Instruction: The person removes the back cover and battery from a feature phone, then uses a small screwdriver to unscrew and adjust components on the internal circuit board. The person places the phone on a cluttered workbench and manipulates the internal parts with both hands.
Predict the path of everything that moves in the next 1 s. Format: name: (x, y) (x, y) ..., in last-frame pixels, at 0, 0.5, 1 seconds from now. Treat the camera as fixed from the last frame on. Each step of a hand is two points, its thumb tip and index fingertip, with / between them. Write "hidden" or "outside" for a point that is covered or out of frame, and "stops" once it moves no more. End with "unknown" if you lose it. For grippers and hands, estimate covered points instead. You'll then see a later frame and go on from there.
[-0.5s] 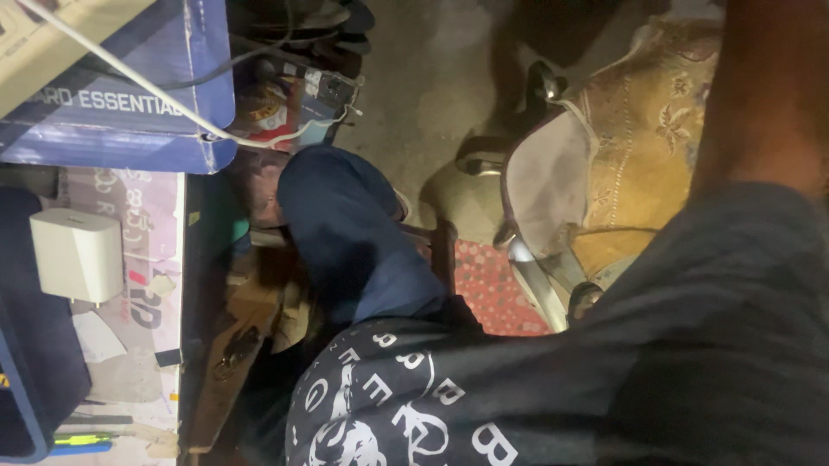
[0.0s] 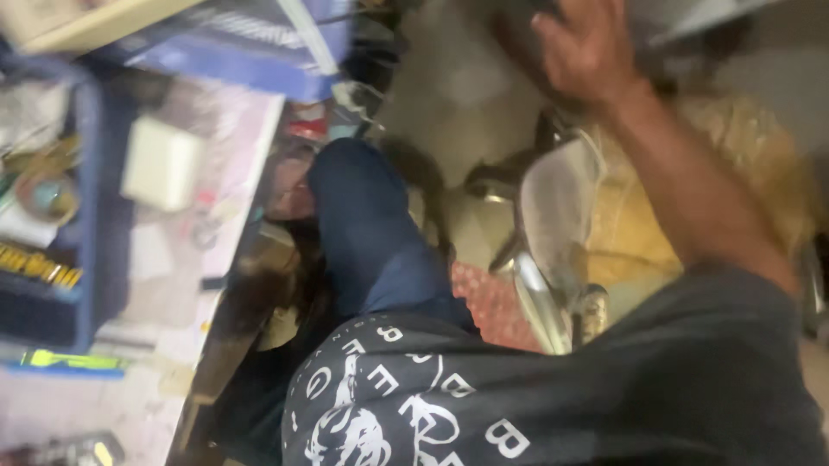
feature phone with exposed internals: (80, 453) (77, 405) (79, 388)
left hand: (60, 411)/(54, 419) (88, 375)/(39, 396) outside
right hand: (524, 28)/(510, 11) (264, 230)/(229, 257) (134, 325)/(102, 343)

